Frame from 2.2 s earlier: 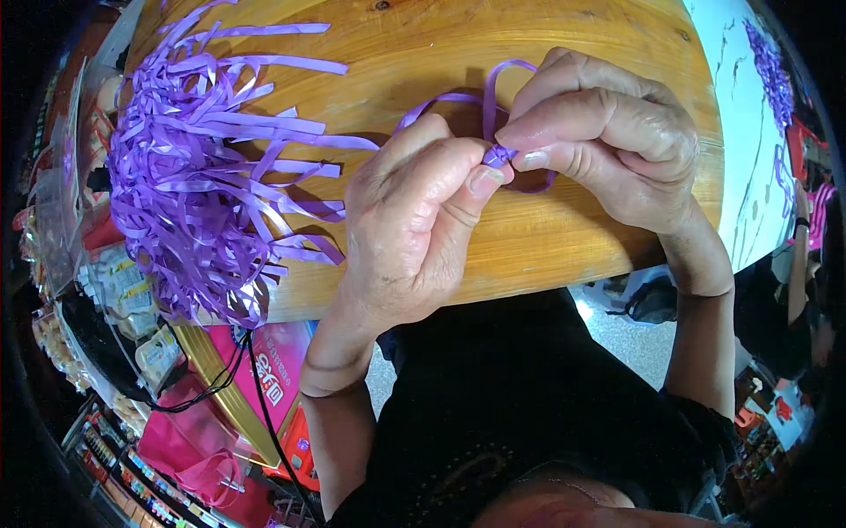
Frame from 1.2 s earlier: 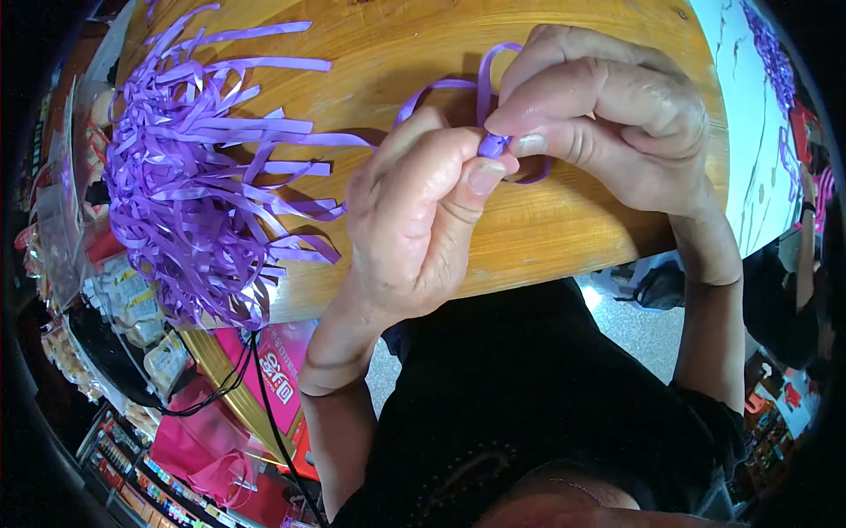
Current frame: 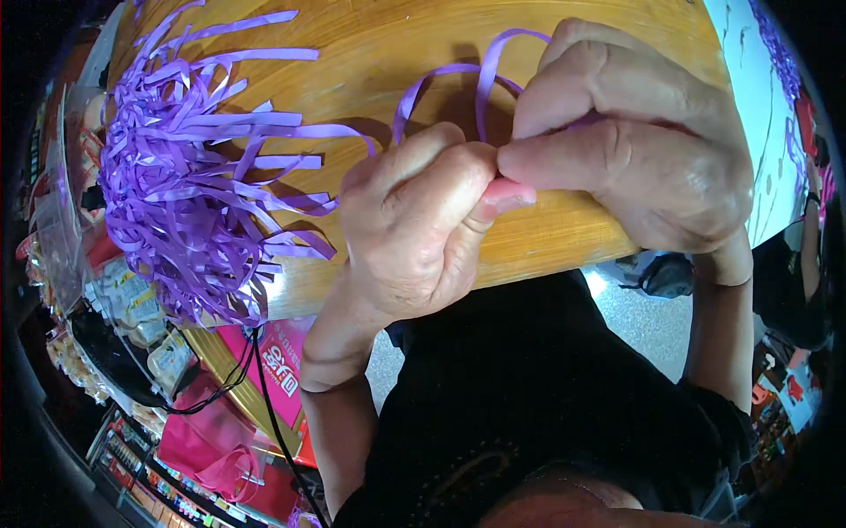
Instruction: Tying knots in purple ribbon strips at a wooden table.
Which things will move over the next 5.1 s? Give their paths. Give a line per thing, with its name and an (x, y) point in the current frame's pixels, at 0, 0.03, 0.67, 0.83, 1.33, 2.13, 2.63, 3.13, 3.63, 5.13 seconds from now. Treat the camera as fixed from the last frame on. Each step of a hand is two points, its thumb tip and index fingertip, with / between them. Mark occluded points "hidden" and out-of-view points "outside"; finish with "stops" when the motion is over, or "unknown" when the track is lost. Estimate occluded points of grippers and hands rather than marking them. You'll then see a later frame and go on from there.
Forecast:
purple ribbon strip with knotted ends: (484, 99) (486, 97) (499, 175) (495, 175) (506, 184) (500, 178) (478, 148) (478, 136) stops
left hand: (528, 186)/(498, 175) (528, 185)/(498, 174) (524, 212)/(491, 179) (521, 208)/(484, 177) (526, 218)/(489, 191) (526, 201)/(485, 185) (501, 174)/(480, 150) (488, 156)/(467, 136) (491, 155)/(473, 132) (489, 158)/(467, 151)
right hand: (533, 196)/(507, 155) (533, 191)/(509, 152) (543, 193)/(512, 151) (535, 192)/(511, 151) (539, 206)/(518, 165) (526, 201)/(510, 160) (509, 159)/(491, 118) (509, 153)/(478, 106) (514, 152)/(487, 114) (500, 144)/(514, 132)

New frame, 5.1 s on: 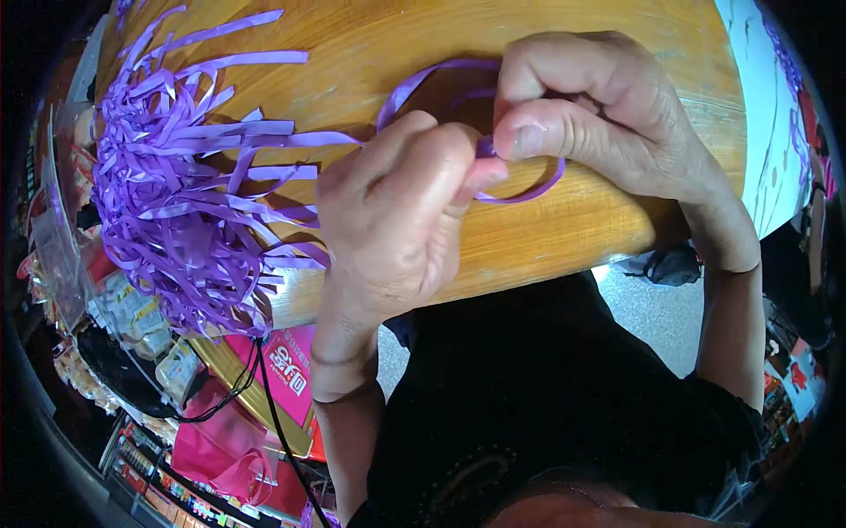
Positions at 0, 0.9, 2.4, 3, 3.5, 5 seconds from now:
purple ribbon strip with knotted ends: (485, 147) (450, 137) (506, 244) (522, 298) (473, 251) (504, 231)
left hand: (498, 165)/(475, 158) (470, 158)/(460, 136) (505, 293)/(528, 258) (498, 324)/(532, 294) (427, 323)/(470, 309) (537, 292)/(516, 247)
right hand: (511, 155)/(524, 137) (524, 129)/(477, 79) (550, 269)/(482, 217) (542, 343)/(502, 311) (615, 278)/(625, 235) (551, 300)/(524, 260)

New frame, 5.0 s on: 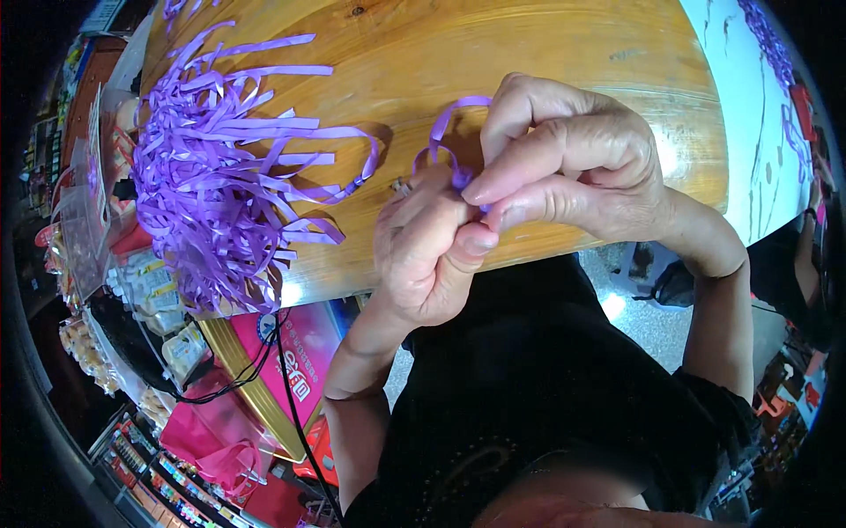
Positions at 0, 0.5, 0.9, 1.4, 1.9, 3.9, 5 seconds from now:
purple ribbon strip with knotted ends: (463, 178) (478, 194) (456, 186) (472, 212) (422, 178) (438, 143) (449, 143)
left hand: (494, 228)/(481, 202) (377, 186)/(379, 148) (389, 186)/(407, 180) (411, 200)/(410, 211) (404, 173)/(401, 158) (436, 158)/(418, 137) (450, 155)/(430, 136)
right hand: (508, 237)/(473, 191) (554, 80)/(526, 67) (468, 136)/(434, 116) (447, 211)/(398, 185) (451, 157)/(402, 132) (465, 151)/(435, 122) (474, 156)/(443, 118)

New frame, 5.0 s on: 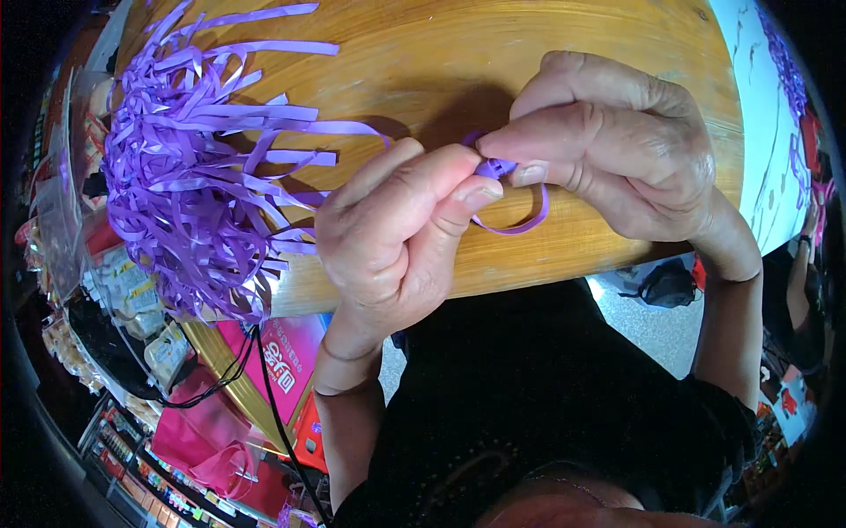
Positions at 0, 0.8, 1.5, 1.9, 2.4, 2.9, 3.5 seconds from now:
purple ribbon strip with knotted ends: (496, 168) (506, 161) (496, 159) (502, 154) (492, 137) stops
left hand: (491, 180)/(471, 156) (489, 183)/(470, 150) (485, 179)/(471, 143) (489, 181)/(476, 145) (492, 157)/(467, 125) (497, 165)/(471, 127) (497, 165)/(473, 133)
right hand: (524, 188)/(497, 140) (531, 178)/(521, 139) (528, 182)/(508, 138) (524, 178)/(515, 138) (522, 150)/(493, 117) (518, 161)/(495, 120) (518, 173)/(496, 125)

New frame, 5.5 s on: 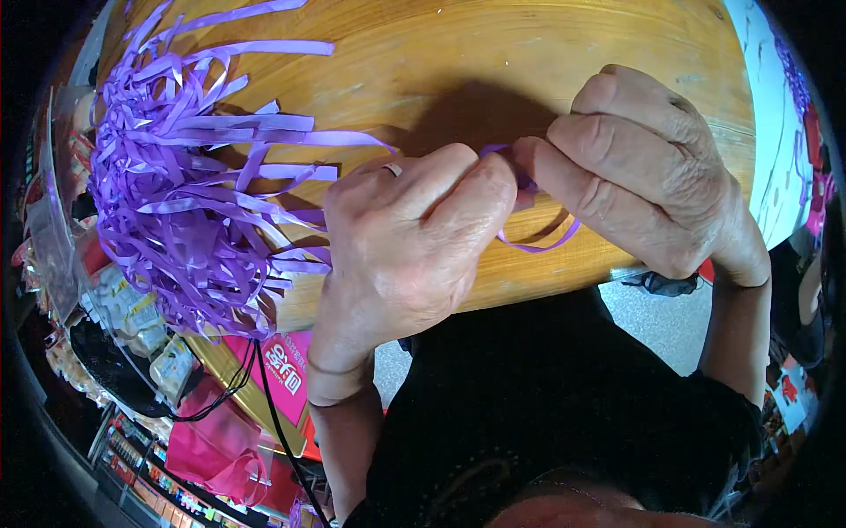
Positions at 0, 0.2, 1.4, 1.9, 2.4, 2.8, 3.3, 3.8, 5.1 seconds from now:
purple ribbon strip with knotted ends: (521, 177) (521, 178) (517, 180) (501, 140) (505, 131) (503, 133) (505, 136) (520, 136) (523, 158)
left hand: (481, 201)/(490, 180) (497, 203)/(497, 190) (502, 182)/(493, 149) (475, 158)/(475, 121) (476, 147)/(472, 113) (481, 150)/(473, 118) (483, 150)/(475, 125) (497, 158)/(479, 121) (508, 170)/(490, 132)
right hand: (575, 186)/(541, 167) (574, 192)/(544, 167) (543, 177)/(530, 144) (538, 141)/(515, 108) (539, 146)/(515, 116) (538, 146)/(516, 117) (543, 149)/(525, 121) (550, 151)/(524, 108) (551, 180)/(536, 137)

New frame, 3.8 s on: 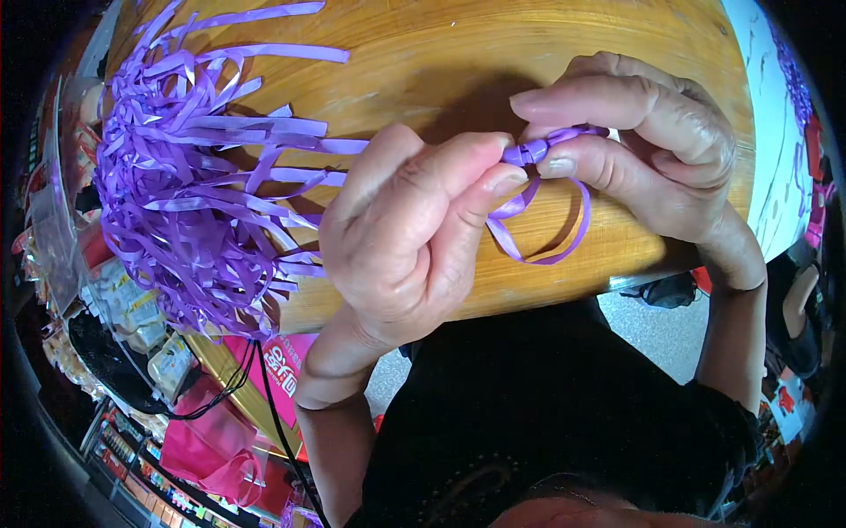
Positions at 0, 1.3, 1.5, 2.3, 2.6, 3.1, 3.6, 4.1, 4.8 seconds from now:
purple ribbon strip with knotted ends: (526, 153) (528, 174) (528, 178) (523, 181) (522, 179) (524, 171) (528, 172) (532, 186) (523, 189)
left hand: (504, 173)/(488, 138) (514, 186)/(498, 149) (513, 191)/(493, 158) (512, 197)/(494, 163) (511, 195)/(496, 165) (523, 187)/(501, 153) (516, 194)/(498, 157) (511, 203)/(497, 178) (509, 195)/(499, 179)
right hand: (554, 168)/(532, 127) (555, 197)/(542, 155) (554, 197)/(537, 159) (545, 202)/(528, 165) (545, 196)/(528, 160) (555, 188)/(524, 145) (556, 192)/(540, 150) (546, 203)/(553, 172) (541, 199)/(551, 189)

